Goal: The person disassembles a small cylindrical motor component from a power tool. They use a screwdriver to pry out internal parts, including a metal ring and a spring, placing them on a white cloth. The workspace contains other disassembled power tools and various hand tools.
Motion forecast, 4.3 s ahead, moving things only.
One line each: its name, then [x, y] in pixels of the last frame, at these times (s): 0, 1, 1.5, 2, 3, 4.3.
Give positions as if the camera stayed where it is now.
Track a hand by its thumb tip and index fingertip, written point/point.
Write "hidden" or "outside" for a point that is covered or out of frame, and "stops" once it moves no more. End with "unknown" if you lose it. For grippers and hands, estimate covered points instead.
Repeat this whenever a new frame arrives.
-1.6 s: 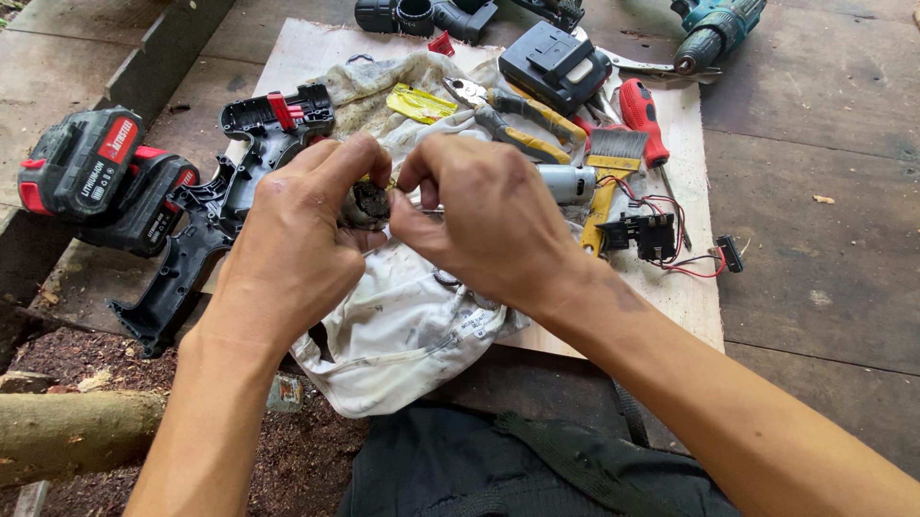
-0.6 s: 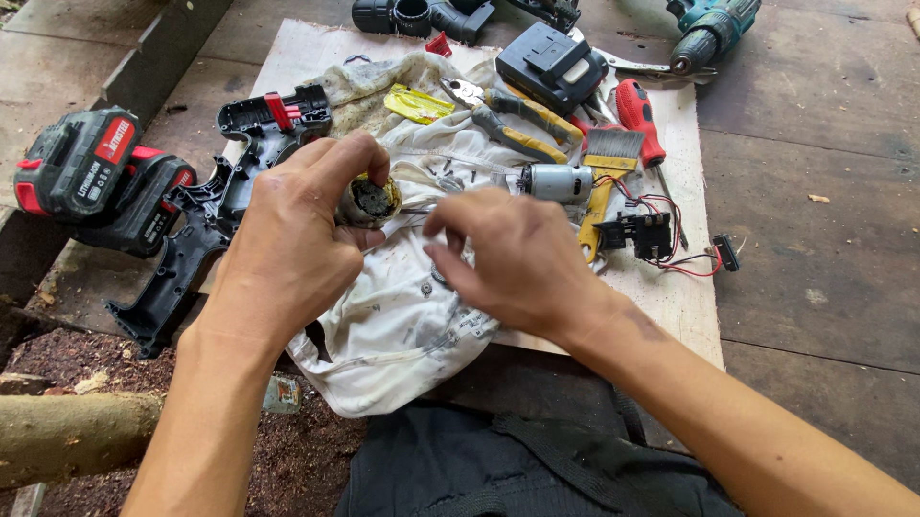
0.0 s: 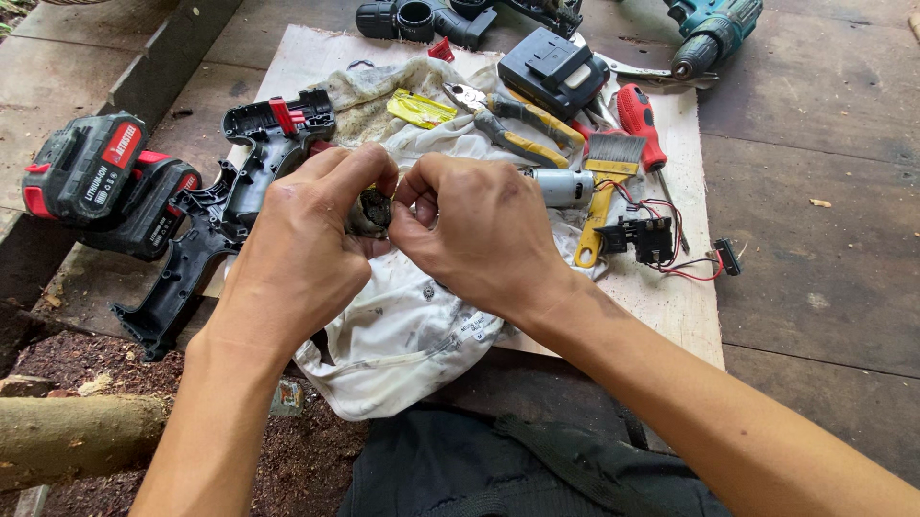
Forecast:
cylindrical drill gearbox with black chuck: [369, 211] [342, 199] [341, 200] [346, 201] [361, 216] [356, 213]
round metal gear carrier plate: hidden [409, 172] [412, 240] [421, 252] hidden [424, 261]
left hand: [378, 228]/[386, 182] [355, 230]/[332, 133] [356, 232]/[327, 134] [356, 232]/[332, 136] [381, 242]/[362, 152] [379, 241]/[352, 148]
right hand: [395, 207]/[407, 201] [426, 182]/[439, 185] [427, 245]/[437, 241] [435, 257]/[449, 251] [382, 224]/[404, 218] [403, 215]/[387, 206]

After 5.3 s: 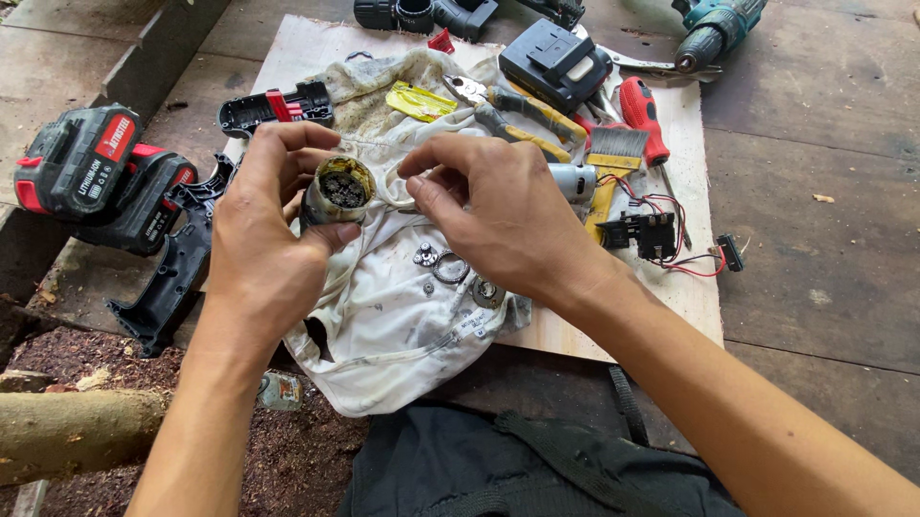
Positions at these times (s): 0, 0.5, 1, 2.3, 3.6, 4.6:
cylindrical drill gearbox with black chuck: [338, 191] [348, 199] [361, 203] [346, 195] [352, 195] [344, 196]
toothed metal ring gear: hidden hidden hidden [354, 189] [370, 187] [387, 254]
left hand: [358, 231]/[333, 146] [368, 236]/[353, 168] [381, 243]/[369, 176] [381, 219]/[333, 159] [385, 225]/[339, 165] [384, 230]/[330, 159]
right hand: [414, 185]/[409, 173] [426, 183]/[425, 182] [404, 185]/[413, 183] [382, 205]/[380, 232] [402, 198]/[400, 221] [402, 251]/[436, 285]

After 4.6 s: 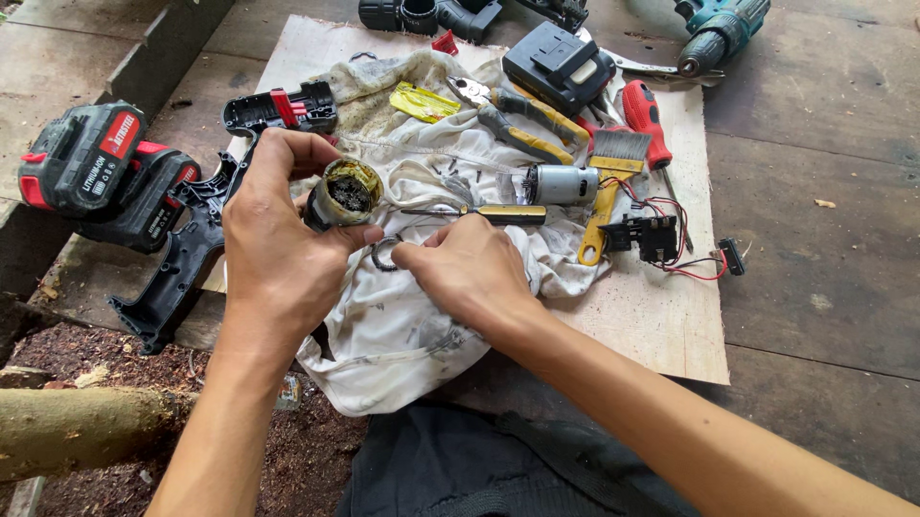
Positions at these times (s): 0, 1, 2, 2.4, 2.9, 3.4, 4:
cylindrical drill gearbox with black chuck: [344, 195] [323, 188] [334, 204] [333, 207] [309, 180] [297, 179] [295, 182]
small black and yellow screwdriver: [486, 214] [486, 214] [486, 214] [486, 214] [486, 214] [454, 196] [423, 196]
left hand: [383, 229]/[330, 158] [362, 222]/[316, 154] [392, 224]/[337, 162] [390, 231]/[341, 165] [350, 211]/[316, 155] [327, 196]/[306, 120] [306, 181]/[292, 110]
right hand: [402, 251]/[436, 285] [415, 201]/[421, 196] [353, 198]/[360, 180] [357, 200]/[349, 175] [457, 227]/[462, 205] [446, 207]/[446, 177] [401, 207]/[398, 178]

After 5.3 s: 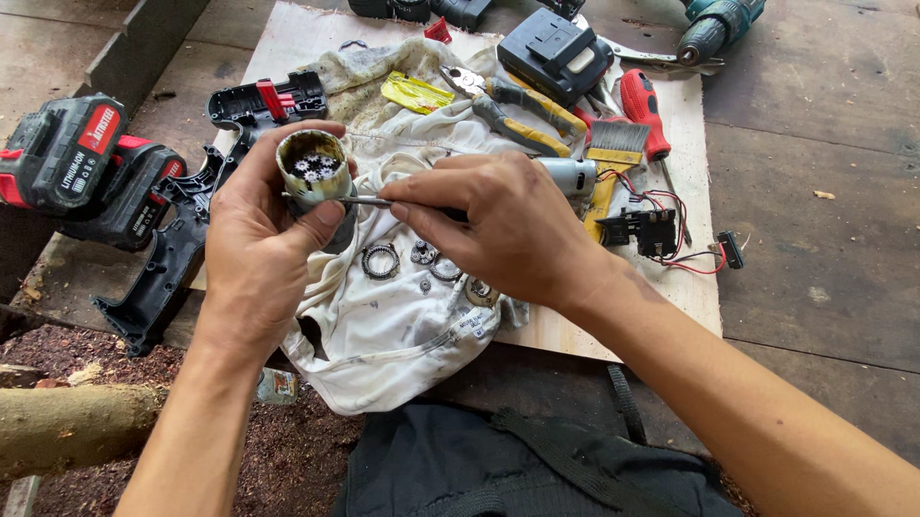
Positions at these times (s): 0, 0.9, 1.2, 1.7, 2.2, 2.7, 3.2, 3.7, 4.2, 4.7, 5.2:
cylindrical drill gearbox with black chuck: [318, 184] [337, 189] [335, 188] [334, 187] [332, 186] [329, 182] [330, 182] [334, 179] [334, 180] [322, 181] [321, 187]
small black and yellow screwdriver: [410, 207] [427, 216] [424, 215] [421, 215] [422, 212] [419, 208] [419, 204] [421, 199] [422, 200] [410, 205] [425, 178]
thin metal pin: hidden hidden hidden [297, 193] [289, 187] [282, 180] [322, 235] [355, 278] stops
left hand: [353, 204]/[336, 131] [315, 193]/[295, 180] [314, 188]/[291, 179] [282, 168]/[283, 174] [295, 171]/[292, 176] [252, 154]/[264, 169] [284, 224]/[276, 230] [345, 267]/[341, 255] [290, 227]/[265, 202] [334, 213]/[315, 155] [322, 209]/[312, 167]
right hand: [402, 213]/[387, 192] [418, 224]/[403, 200] [416, 224]/[402, 199] [413, 221]/[401, 197] [411, 219]/[400, 197] [405, 213]/[397, 191] [404, 208]/[396, 187] [407, 205]/[399, 181] [408, 206]/[397, 184] [401, 210]/[396, 193] [412, 179]/[405, 159]

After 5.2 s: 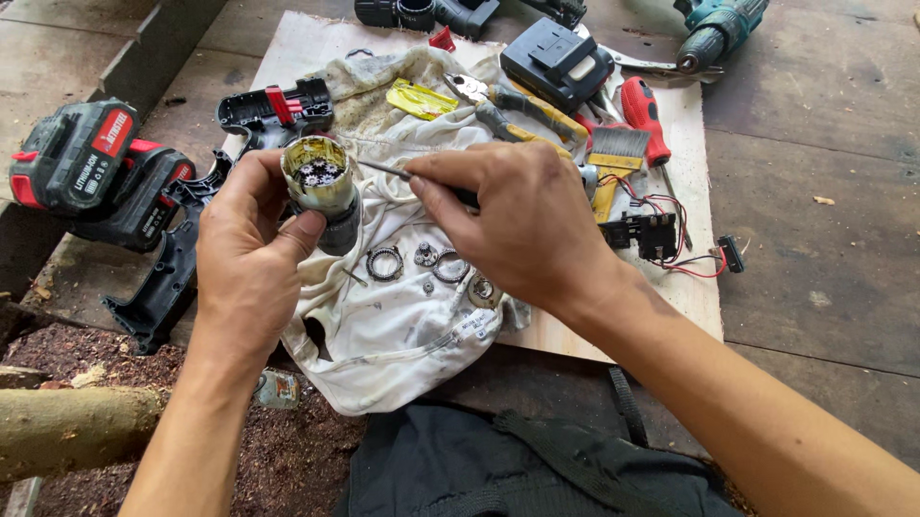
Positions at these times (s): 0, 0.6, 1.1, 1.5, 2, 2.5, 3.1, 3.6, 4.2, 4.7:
cylindrical drill gearbox with black chuck: [323, 190] [312, 189] [327, 190] [333, 189] [340, 196] [343, 195] [352, 192] [354, 187] [344, 188] [339, 187]
small black and yellow screwdriver: [427, 181] [411, 188] [420, 190] [424, 186] [433, 192] [436, 192] [442, 190] [446, 185] [439, 188] [464, 178]
thin metal pin: hidden hidden hidden hidden hidden hidden [287, 212] [344, 282] [350, 289] [350, 289]
left hand: [325, 212]/[315, 170] [318, 214]/[306, 163] [336, 221]/[329, 171] [293, 196]/[302, 145] [314, 154]/[337, 165] [311, 143]/[321, 165] [269, 204]/[286, 207] [336, 274]/[320, 267] [377, 230]/[337, 165] [372, 223]/[337, 169]
right hand: [414, 182]/[407, 163] [401, 190]/[395, 170] [406, 190]/[398, 175] [415, 190]/[406, 172] [423, 197]/[413, 176] [425, 198]/[416, 175] [434, 193]/[421, 170] [434, 190]/[425, 167] [430, 193]/[418, 169] [445, 190]/[448, 166]

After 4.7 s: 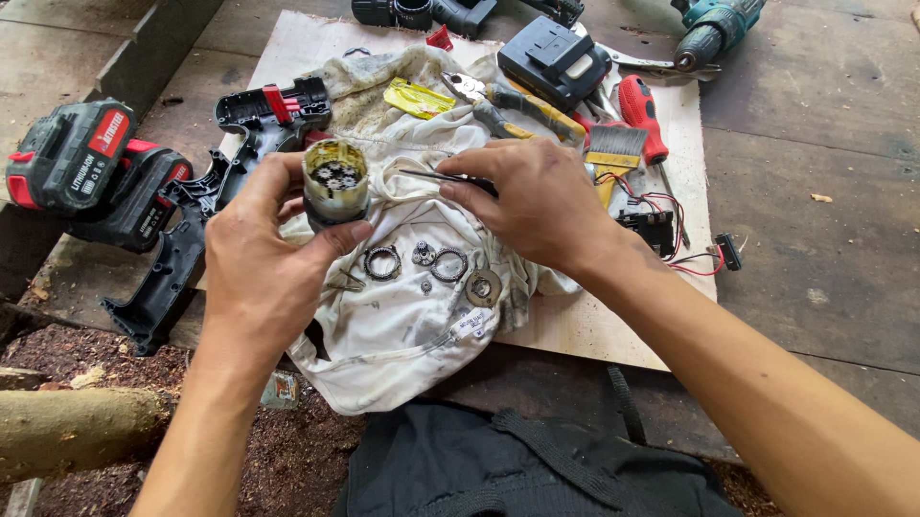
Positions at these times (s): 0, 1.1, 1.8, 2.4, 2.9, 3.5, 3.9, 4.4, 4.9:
cylindrical drill gearbox with black chuck: [336, 188] [350, 192] [356, 191] [354, 194] [353, 191] [365, 204] [366, 216] stops
small black and yellow screwdriver: [460, 180] [480, 195] [480, 195] [480, 195] [480, 195] hidden hidden hidden hidden
tiny planet gear: [425, 286] [427, 278] [432, 282] hidden hidden [382, 197] hidden hidden hidden
left hand: [370, 223]/[334, 171] [384, 221]/[349, 169] [388, 225]/[353, 170] [389, 224]/[354, 168] [389, 224]/[352, 172] [398, 242]/[360, 176] stops
right hand: [442, 192]/[444, 168] [430, 295]/[440, 272] [440, 289]/[439, 272] [436, 266]/[450, 250] [435, 268]/[444, 243] [401, 192]/[404, 178] [384, 199]/[392, 179] [389, 200]/[372, 182] [386, 198]/[392, 181]

